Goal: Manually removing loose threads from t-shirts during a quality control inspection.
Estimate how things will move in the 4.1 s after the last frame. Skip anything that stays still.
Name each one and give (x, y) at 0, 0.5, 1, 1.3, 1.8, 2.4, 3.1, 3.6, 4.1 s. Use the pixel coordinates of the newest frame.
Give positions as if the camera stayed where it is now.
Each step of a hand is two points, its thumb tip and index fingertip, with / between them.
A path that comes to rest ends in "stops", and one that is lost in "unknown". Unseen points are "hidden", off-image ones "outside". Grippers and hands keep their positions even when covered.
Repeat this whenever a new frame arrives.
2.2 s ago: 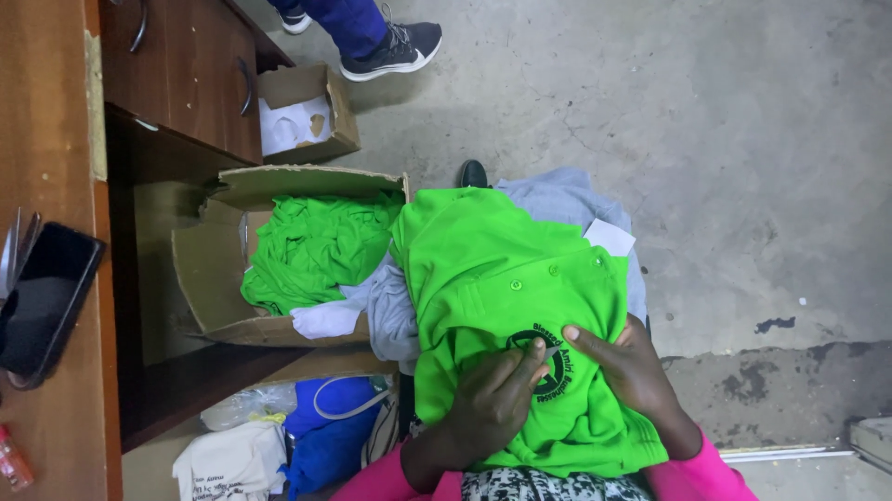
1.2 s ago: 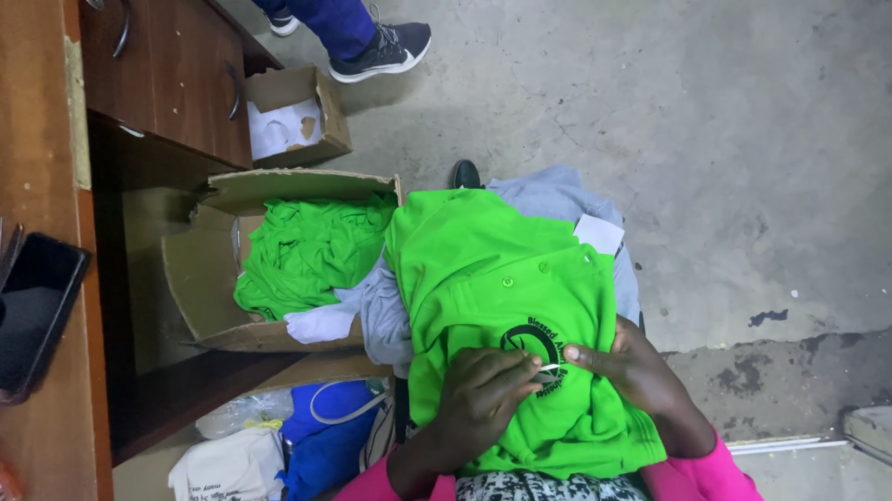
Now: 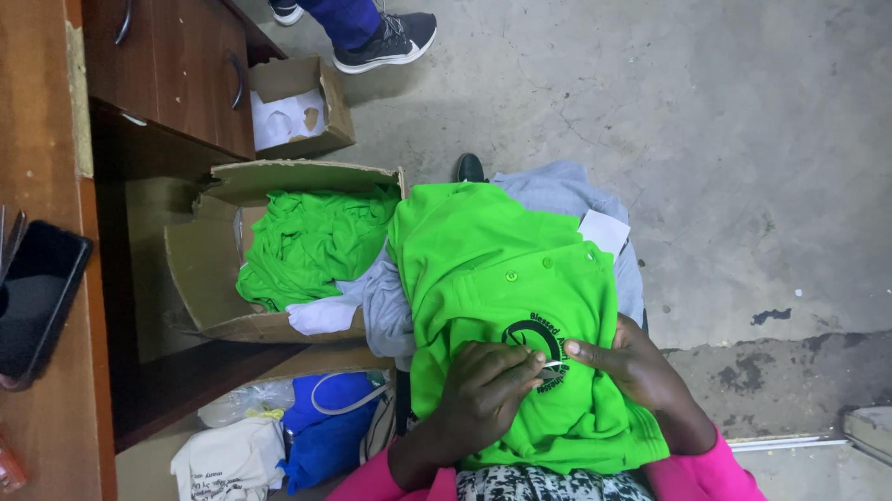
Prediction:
green polo shirt with black lettering: (513, 320) (513, 320) (512, 320) (511, 320) (513, 319) (512, 320) (502, 320) (468, 288) (502, 282)
left hand: (537, 378)/(540, 356) (533, 374)/(541, 359) (532, 373)/(538, 358) (531, 373)/(539, 357) (532, 371)/(536, 356) (528, 368)/(537, 353) (388, 247)/(381, 248) (465, 429)/(477, 436) (512, 407)/(508, 405)
right hand: (563, 346)/(546, 315) (561, 347)/(544, 317) (560, 345)/(542, 318) (560, 346)/(542, 316) (557, 346)/(540, 318) (559, 344)/(546, 312) (558, 304)/(552, 239) (594, 256)/(590, 222) (651, 279)/(615, 278)

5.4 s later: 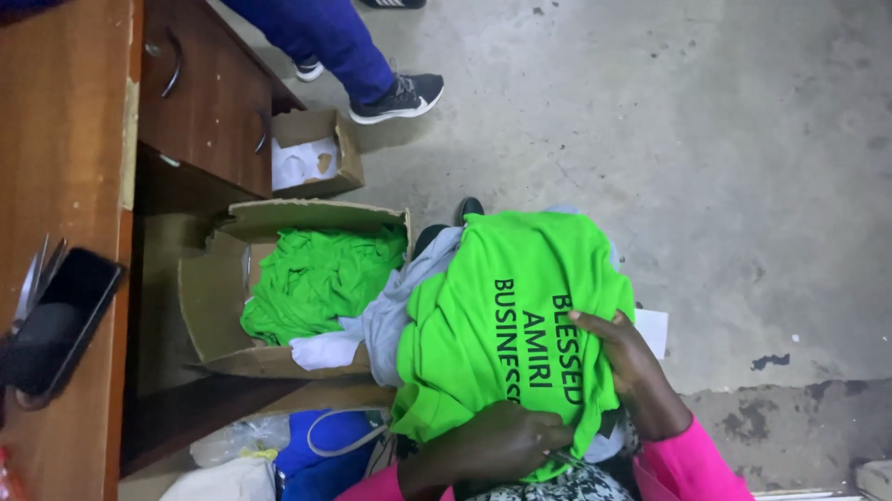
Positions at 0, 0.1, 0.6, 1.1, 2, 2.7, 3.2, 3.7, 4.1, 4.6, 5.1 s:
green polo shirt with black lettering: (516, 331) (511, 326) (523, 327) stops
small metal thread snips: (562, 455) (564, 459) (551, 400) (537, 338) (542, 345) (553, 349) (553, 351) (552, 348) (552, 349) (550, 360) (551, 362)
left hand: (542, 448)/(556, 442) (547, 453)/(563, 441) (530, 383)/(534, 324) (535, 356)/(530, 332) (536, 362)/(536, 336) (543, 360)/(546, 337) (545, 361)/(546, 337) (543, 357)/(543, 338) (543, 357)/(542, 335) (539, 373)/(539, 350) (537, 372)/(541, 349)
right hand: (563, 321)/(555, 302) (571, 317)/(563, 294) (574, 350)/(567, 310) (610, 329)/(639, 364) (585, 339)/(597, 292) (590, 346)/(596, 310) (586, 346)/(592, 308) (586, 350)/(595, 312) (586, 349)/(601, 308) (589, 341)/(590, 313) (591, 339)/(594, 308)

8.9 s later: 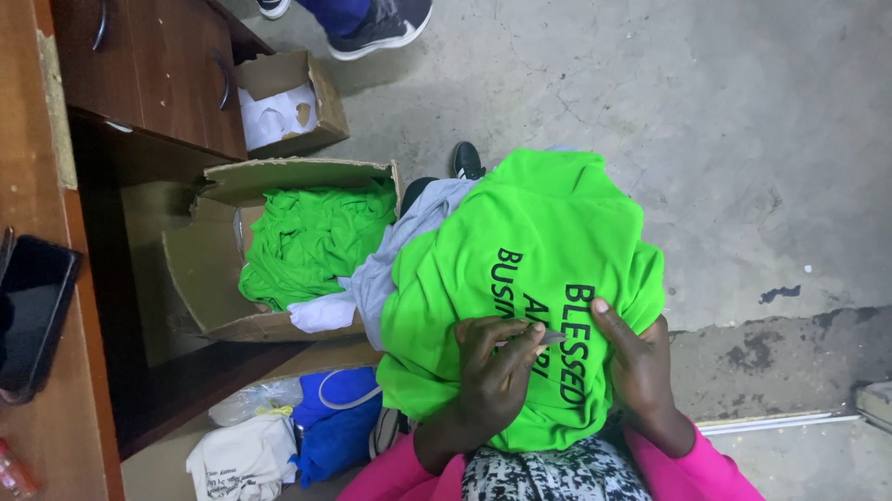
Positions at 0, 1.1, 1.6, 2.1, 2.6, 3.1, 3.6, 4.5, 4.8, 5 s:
small metal thread snips: (549, 337) (554, 347) (549, 346) (551, 345) (553, 344) (551, 361) (549, 361) (552, 354) (537, 360) (546, 377)
left hand: (536, 341)/(536, 326) (547, 354)/(546, 331) (543, 351)/(542, 328) (543, 348)/(543, 332) (545, 348)/(543, 330) (548, 369)/(543, 343) (547, 368)/(541, 347) (544, 359)/(542, 343) (534, 367)/(521, 341) (549, 398)/(544, 367)
right hand: (594, 302)/(596, 271) (574, 314)/(581, 282) (573, 309)/(580, 272) (566, 315)/(566, 287) (567, 317)/(566, 293) (579, 306)/(576, 275) (582, 300)/(571, 274) (590, 310)/(585, 285) (559, 371)/(560, 354) (571, 334)/(562, 313)

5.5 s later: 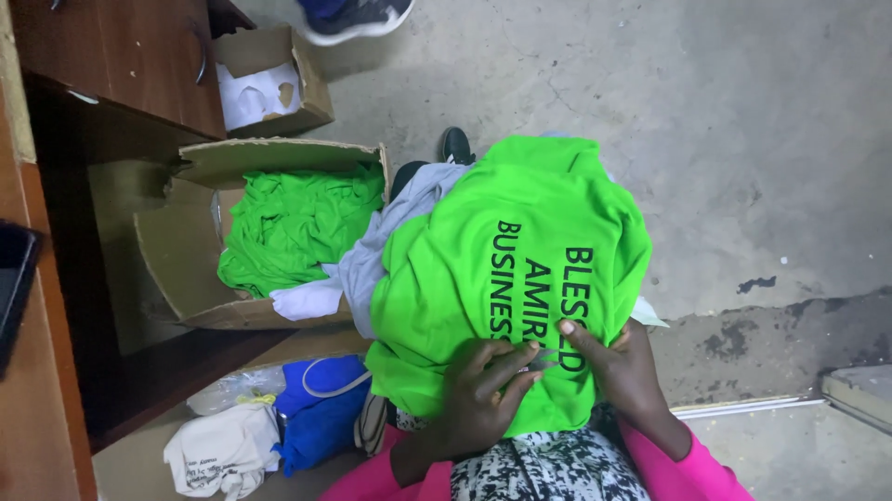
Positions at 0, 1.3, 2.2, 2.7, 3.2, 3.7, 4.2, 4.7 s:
small metal thread snips: (541, 360) (538, 355) (536, 368) (530, 370) (527, 366) (528, 367) (530, 341) (530, 338)
left hand: (537, 374)/(534, 345) (532, 365)/(533, 345) (539, 384)/(526, 355) (533, 388)/(523, 360) (529, 384)/(516, 358) (525, 382)/(519, 360) (522, 355)/(523, 328) (520, 351)/(517, 324)

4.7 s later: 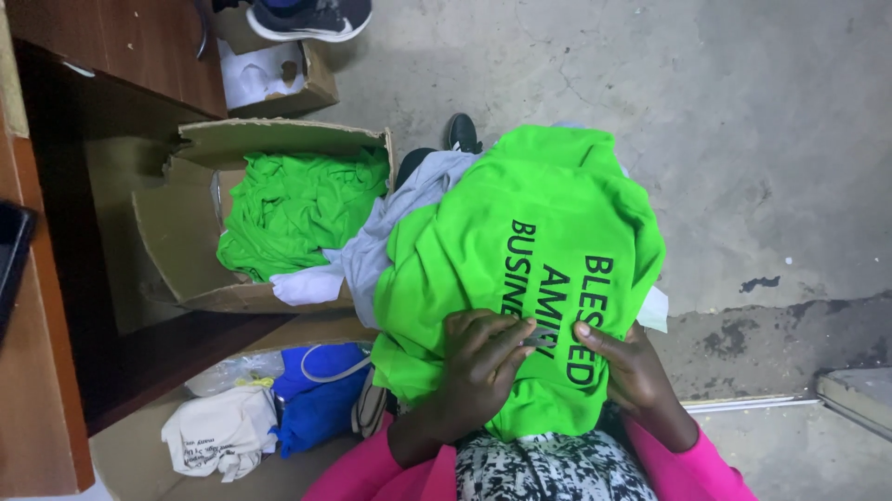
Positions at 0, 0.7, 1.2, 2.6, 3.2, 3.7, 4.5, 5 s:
small metal thread snips: (541, 335) (540, 332) (543, 332) (544, 330) (541, 328) (525, 318) (532, 314) (534, 313)
left hand: (529, 348)/(529, 321) (530, 338)/(527, 318) (530, 338)/(532, 320) (535, 336)/(533, 316) (526, 329)/(527, 314) (524, 329)/(517, 305) (519, 321)/(520, 298) (520, 320)/(523, 297)
right hand: (575, 327)/(566, 287) (570, 332)/(565, 291) (569, 334)/(569, 294) (566, 359)/(562, 337) (562, 343)/(563, 300) (569, 365)/(568, 351) (600, 360)/(587, 356) (596, 368)/(589, 360)

